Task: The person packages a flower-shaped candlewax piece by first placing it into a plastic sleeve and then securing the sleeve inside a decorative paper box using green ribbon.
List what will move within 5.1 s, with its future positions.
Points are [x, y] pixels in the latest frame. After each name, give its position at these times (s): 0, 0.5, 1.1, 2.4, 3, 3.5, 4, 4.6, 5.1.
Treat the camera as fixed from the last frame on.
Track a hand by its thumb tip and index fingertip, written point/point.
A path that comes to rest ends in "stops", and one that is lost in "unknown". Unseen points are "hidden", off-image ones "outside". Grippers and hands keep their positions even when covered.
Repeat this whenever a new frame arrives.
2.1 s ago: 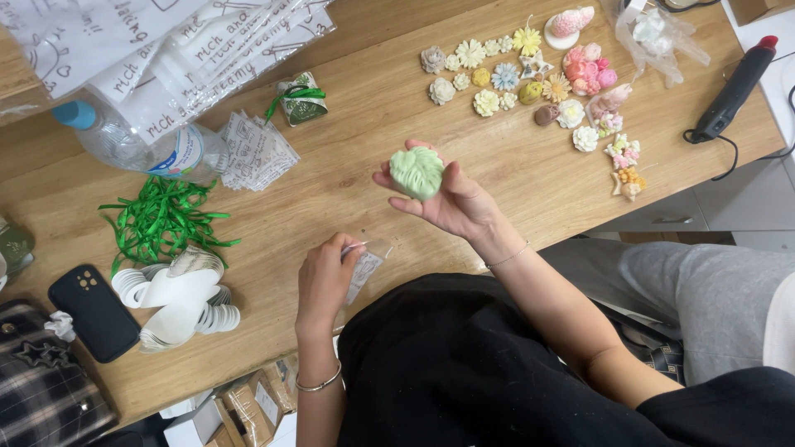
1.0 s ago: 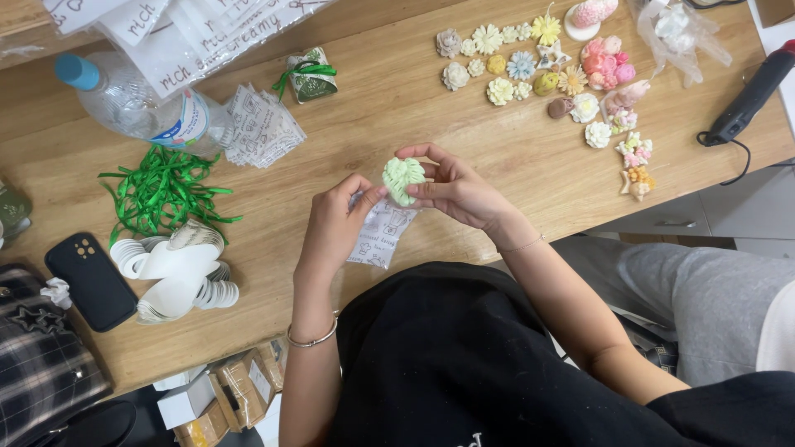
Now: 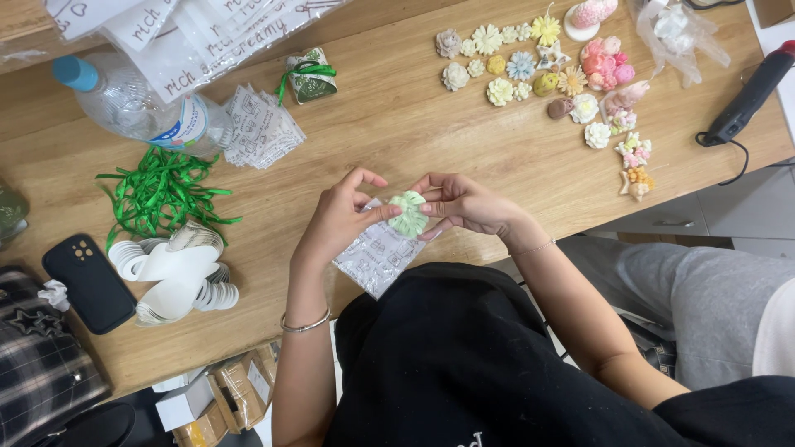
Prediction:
pale green wax flower: [407, 214] [405, 222] [413, 173] [387, 190] [368, 184] [400, 207] [402, 197] [399, 207] [400, 214]
printed plastic sleeve: [379, 251] [386, 248] [383, 185] [402, 194] [376, 173] [403, 195] [401, 186] [395, 202] [398, 210]
left hand: [400, 210]/[380, 188] [403, 216]/[390, 192] [330, 165]/[319, 151] [409, 202]/[403, 182] [357, 169]/[369, 161] [384, 190]/[387, 185] [374, 180]/[381, 183] [375, 199]/[358, 160] [379, 202]/[371, 201]
right hand: [424, 206]/[405, 191] [422, 215]/[418, 216] [429, 184]/[427, 174] [416, 193]/[414, 178] [457, 153]/[435, 165] [424, 172]/[430, 161] [428, 166]/[445, 117] [422, 179]/[424, 177] [419, 186]/[420, 183]

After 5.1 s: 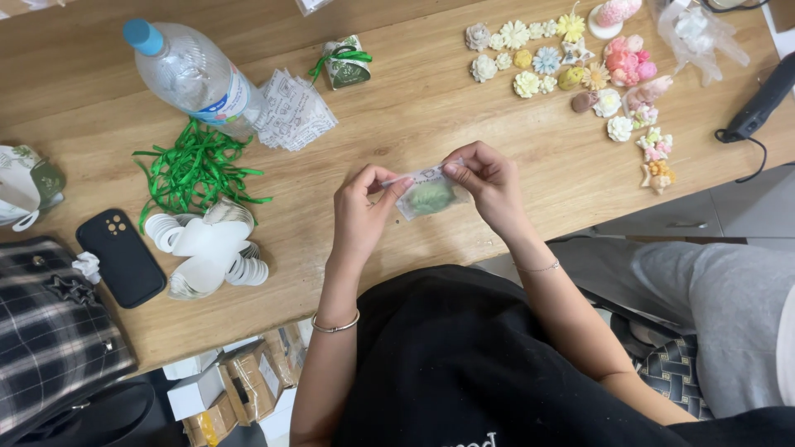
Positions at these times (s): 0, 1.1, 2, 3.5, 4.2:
pale green wax flower: [429, 196] [423, 197] [420, 197] [399, 200] [409, 197]
printed plastic sleeve: [426, 192] [421, 190] [420, 199] [399, 200] [408, 196]
green and white paper box: [211, 248] [211, 248] [211, 248] [203, 271] [200, 247]
left hand: [408, 184]/[399, 182] [425, 214]/[411, 179] [422, 204]/[395, 185] [238, 288]/[236, 284] [251, 246]/[241, 237]
right hand: [448, 168]/[448, 165] [442, 159]/[442, 148] [448, 181]/[434, 190] [420, 187]/[403, 185] [429, 185]/[417, 187]

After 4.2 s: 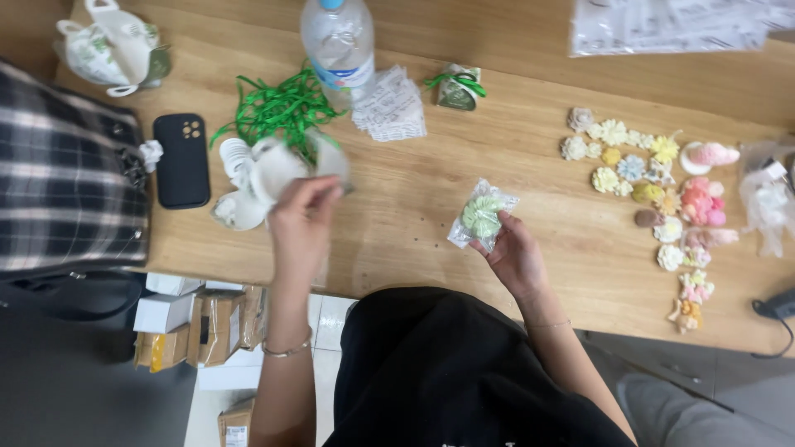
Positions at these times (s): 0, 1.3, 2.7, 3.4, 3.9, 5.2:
pale green wax flower: [482, 216] [439, 204] [443, 218] hidden hidden hidden
printed plastic sleeve: [482, 215] [439, 204] [444, 220] hidden hidden hidden
green and white paper box: [296, 171] [457, 202] [456, 217] [462, 210] [470, 214] [471, 210]
left hand: [337, 191]/[334, 179] [445, 230]/[445, 217] [434, 216]/[419, 206] [467, 244]/[449, 199] [465, 245]/[449, 193] [448, 220]/[442, 208]
right hand: [506, 214]/[493, 211] [445, 202]/[447, 202] [473, 231]/[473, 224] [464, 218]/[472, 212] [474, 220]/[480, 209] [474, 214]/[472, 207]

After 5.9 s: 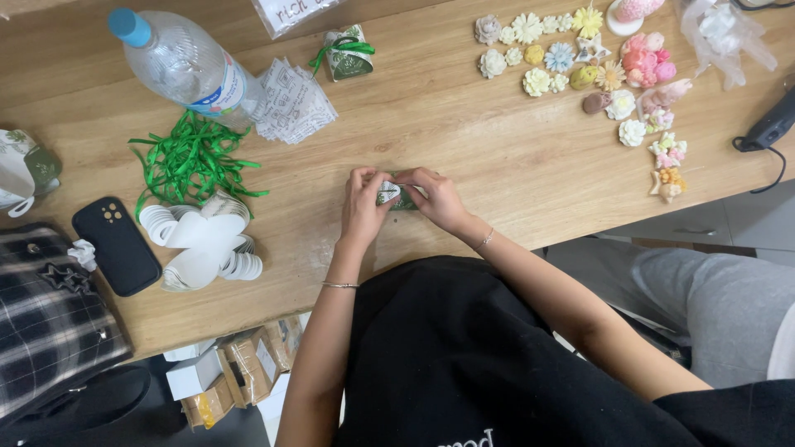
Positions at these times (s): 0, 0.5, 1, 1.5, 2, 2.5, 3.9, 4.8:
green and white paper box: [395, 192] [400, 189] [401, 188] [403, 187] [407, 187] [404, 186] [413, 189] [405, 177]
left hand: [398, 199]/[390, 180] [401, 198]/[393, 180] [412, 196]/[396, 173] [404, 198]/[395, 167] [406, 190]/[401, 172] [400, 191]/[398, 185] [405, 189]/[406, 179] [401, 187]/[396, 171]
right hand: [406, 187]/[401, 183] [415, 189]/[409, 182] [414, 191]/[410, 186] [415, 189]/[412, 183] [421, 185]/[420, 175] [416, 193]/[414, 181] [416, 203]/[422, 170] [411, 178]/[410, 171]

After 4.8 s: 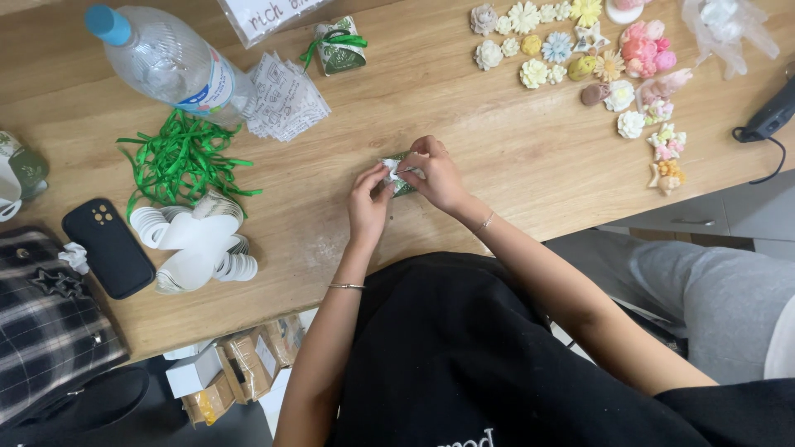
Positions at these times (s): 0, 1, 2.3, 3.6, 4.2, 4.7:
green ribbon: hidden hidden hidden [398, 198] [435, 201] [467, 197]
left hand: [393, 185]/[389, 170] [390, 179]/[389, 181] [255, 178]/[241, 179] [384, 205]/[376, 198] [381, 156]/[380, 146] [397, 168]/[396, 159]
right hand: [404, 176]/[402, 169] [397, 183]/[393, 178] [392, 199]/[392, 181] [421, 191]/[418, 194] [418, 170]/[414, 171] [412, 167]/[412, 172]

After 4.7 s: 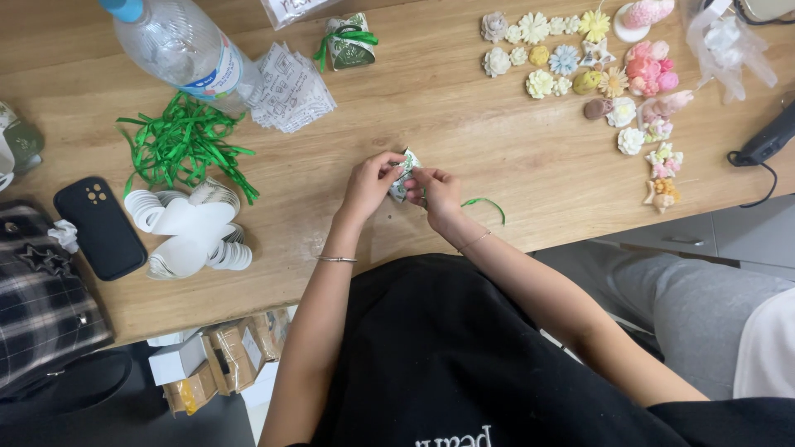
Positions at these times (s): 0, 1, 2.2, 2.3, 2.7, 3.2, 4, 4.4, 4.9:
green ribbon: [470, 202] [389, 170] [420, 174] [425, 175] [407, 158] [412, 145] [398, 179] [404, 199] [399, 210]
left hand: [402, 170]/[401, 161] [330, 153]/[335, 156] [386, 162]/[389, 152] [385, 160]/[389, 153] [403, 156]/[400, 152] [408, 167]/[405, 147] [407, 179]/[402, 176] [403, 203]/[402, 202] [397, 204]/[394, 206]
right hand: [416, 169]/[416, 174] [426, 193]/[421, 186] [428, 180]/[415, 162] [429, 166]/[419, 155] [411, 155]/[404, 159] [411, 159]/[408, 175] [415, 180]/[415, 174] [421, 202]/[417, 201] [406, 211]/[404, 205]

